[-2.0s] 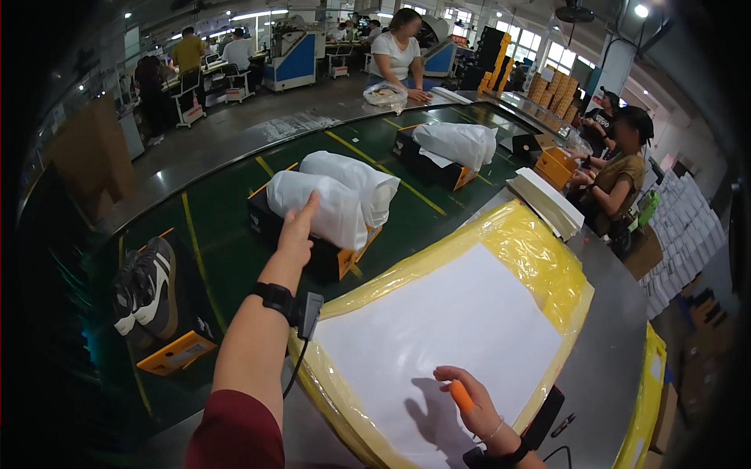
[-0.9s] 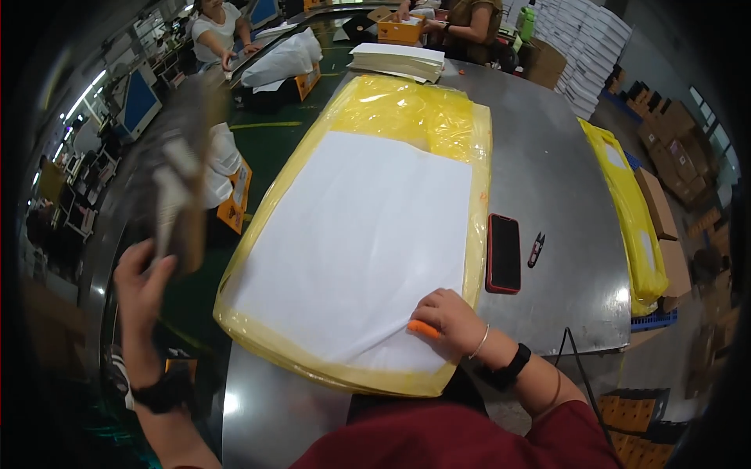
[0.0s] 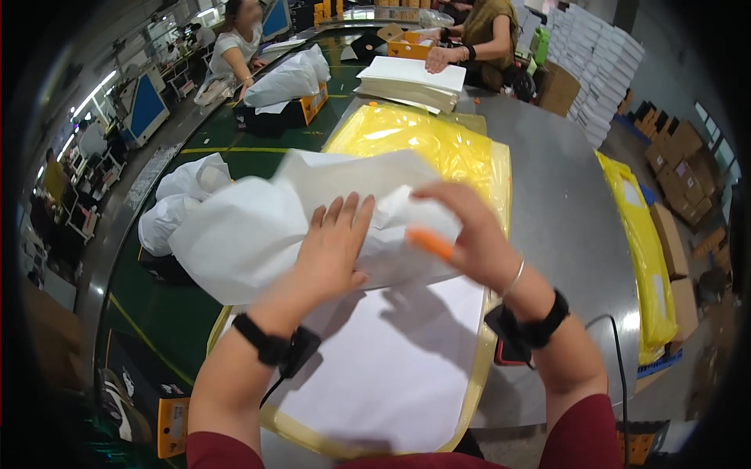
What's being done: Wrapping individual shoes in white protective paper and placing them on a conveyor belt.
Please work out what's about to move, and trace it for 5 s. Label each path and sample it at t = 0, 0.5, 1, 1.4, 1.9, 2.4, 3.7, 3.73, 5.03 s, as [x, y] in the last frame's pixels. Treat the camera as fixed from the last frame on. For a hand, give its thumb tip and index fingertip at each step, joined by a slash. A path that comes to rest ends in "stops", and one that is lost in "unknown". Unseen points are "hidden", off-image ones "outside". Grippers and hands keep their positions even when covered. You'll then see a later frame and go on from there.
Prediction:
dark sneaker with white stripes: [358, 240] [316, 285] [353, 278] [380, 289] [352, 382] [359, 336] [141, 309] [133, 323] [137, 322]
dark sneaker with white stripes: [121, 408] [121, 408] [121, 408] [121, 408] [121, 408] [121, 408] [121, 408] [121, 408] [112, 356]
white wrapping paper sheet: [323, 229] [314, 276] [352, 268] [383, 280] [372, 360] [360, 317] [148, 302] [138, 318] [137, 322]
left hand: [364, 274]/[366, 210] [273, 295]/[266, 289] [338, 313]/[328, 251] [320, 342]/[337, 280] [311, 414]/[347, 371] [315, 360]/[319, 292] [145, 301]/[161, 292] [136, 323]/[152, 313] [143, 359]/[132, 353]
right hand: [415, 240]/[419, 195] [376, 308]/[361, 260] [355, 288]/[354, 242] [437, 303]/[410, 302] [444, 326]/[450, 295] [372, 306]/[385, 301] [382, 352]/[375, 334] [369, 361]/[361, 342] [347, 372]/[336, 344]

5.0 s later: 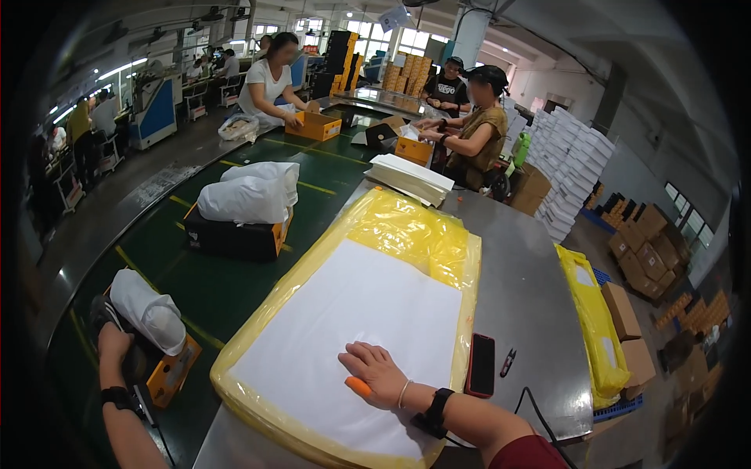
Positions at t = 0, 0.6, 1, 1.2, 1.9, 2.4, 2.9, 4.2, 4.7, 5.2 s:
dark sneaker with white stripes: [106, 319] [106, 330] [87, 349] [124, 298] [391, 307] [371, 305] [349, 335] [339, 424] [356, 353] [357, 353]
white wrapping paper sheet: [358, 334] [358, 334] [358, 334] [359, 356] [359, 310] [346, 302] [334, 323] [337, 405] [354, 350] [356, 352]
left hand: [129, 341]/[116, 331] [123, 338]/[112, 336] [102, 364]/[100, 361] [139, 364]/[134, 360] [340, 279]/[338, 264] [364, 324]/[366, 291] [299, 299]/[313, 308] [310, 438]/[333, 398] [329, 384]/[340, 306] [364, 345]/[349, 348]
right hand: [351, 379]/[345, 356] [363, 403]/[356, 378] [405, 441]/[402, 418] [401, 429]/[404, 420] [403, 264]/[400, 258] [383, 331]/[382, 278] [380, 365]/[367, 322] [358, 422]/[369, 374] [380, 304]/[383, 308] [362, 377]/[367, 350]

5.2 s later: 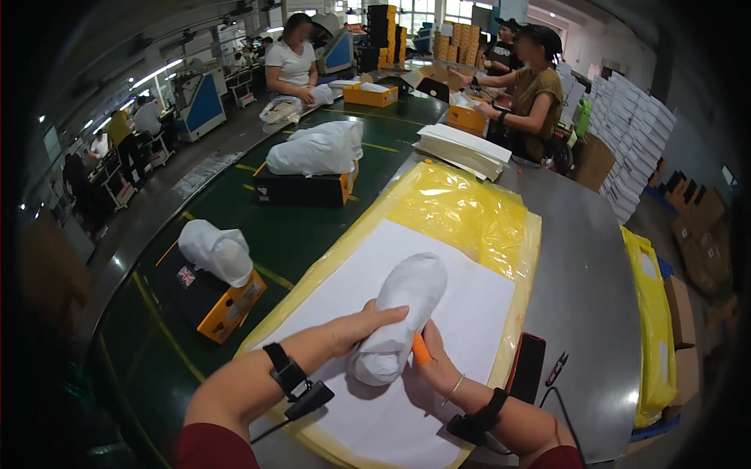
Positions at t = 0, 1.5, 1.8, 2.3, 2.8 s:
dark sneaker with white stripes: [399, 317] [186, 289] stops
white wrapping paper sheet: [399, 317] [186, 289] stops
left hand: [407, 309]/[395, 313] [263, 400]/[242, 386] [269, 415]/[246, 397] [264, 422]/[242, 404] [264, 421]/[243, 405]
right hand: [404, 343]/[413, 316] [426, 435]/[429, 400] [426, 446]/[436, 413] [417, 452]/[430, 423] [417, 450]/[432, 423]

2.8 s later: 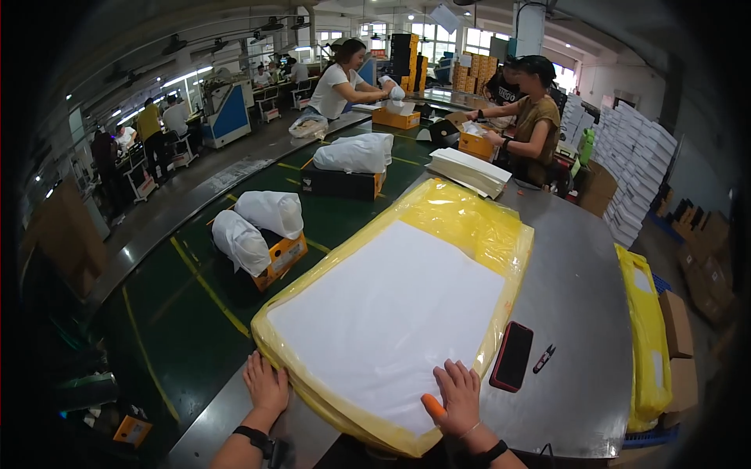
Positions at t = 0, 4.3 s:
left hand: [283, 372]/[265, 357] [266, 387]/[249, 372]
right hand: [424, 398]/[439, 373] [405, 423]/[422, 398]

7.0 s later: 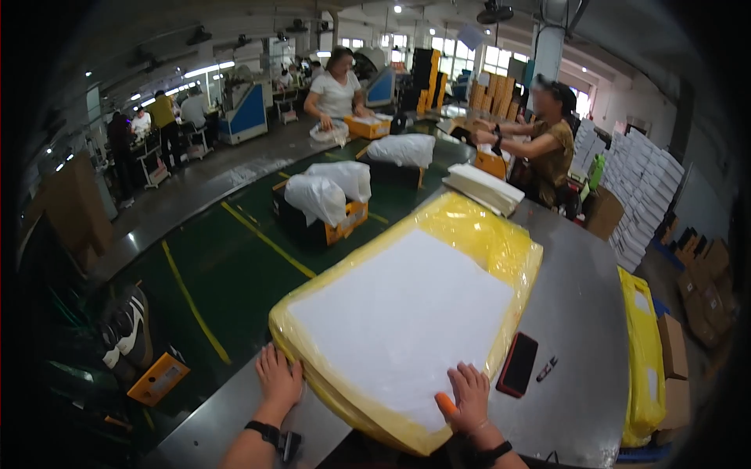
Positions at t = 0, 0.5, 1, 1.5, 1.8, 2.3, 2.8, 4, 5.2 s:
left hand: [297, 366]/[278, 352] [297, 371]/[278, 354] [294, 374]/[275, 358] [291, 377]/[271, 362] [289, 379]/[269, 364] [286, 381]/[267, 366] [283, 384]/[265, 368] [277, 389]/[258, 373] [270, 395]/[252, 378]
right hand: [437, 399]/[452, 376] [436, 401]/[450, 376] [432, 406]/[448, 382] [426, 413]/[443, 388] [425, 414]/[442, 391] [421, 418]/[438, 395] [419, 421]/[436, 399] [412, 428]/[429, 406] [406, 436]/[423, 414]

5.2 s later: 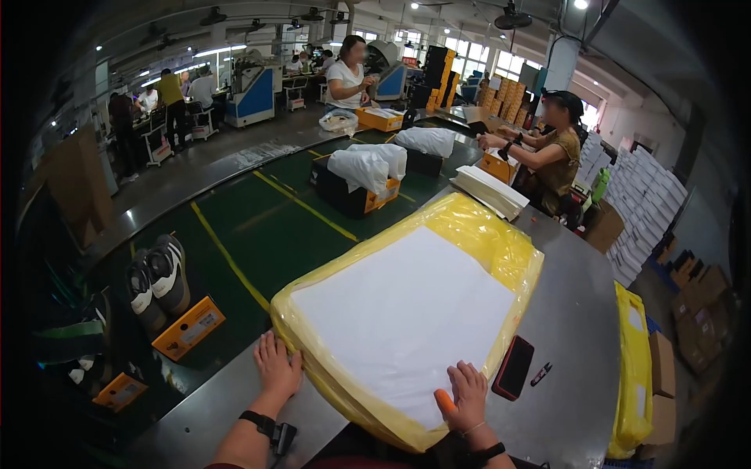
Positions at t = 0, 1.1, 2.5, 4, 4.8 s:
dark sneaker with white stripes: [169, 273] [166, 266] [464, 261] [375, 337] [370, 369]
white wrapping paper sheet: [406, 317] [406, 317] [417, 281] [365, 353] [374, 374]
left hand: [298, 355]/[279, 339] [192, 292]/[177, 272] [422, 244]/[429, 229] [377, 304]/[371, 307] [332, 374]/[376, 346]
right hand: [437, 394]/[452, 372] [442, 408]/[455, 385] [486, 234]/[489, 231] [394, 352]/[386, 323] [437, 355]/[440, 335]

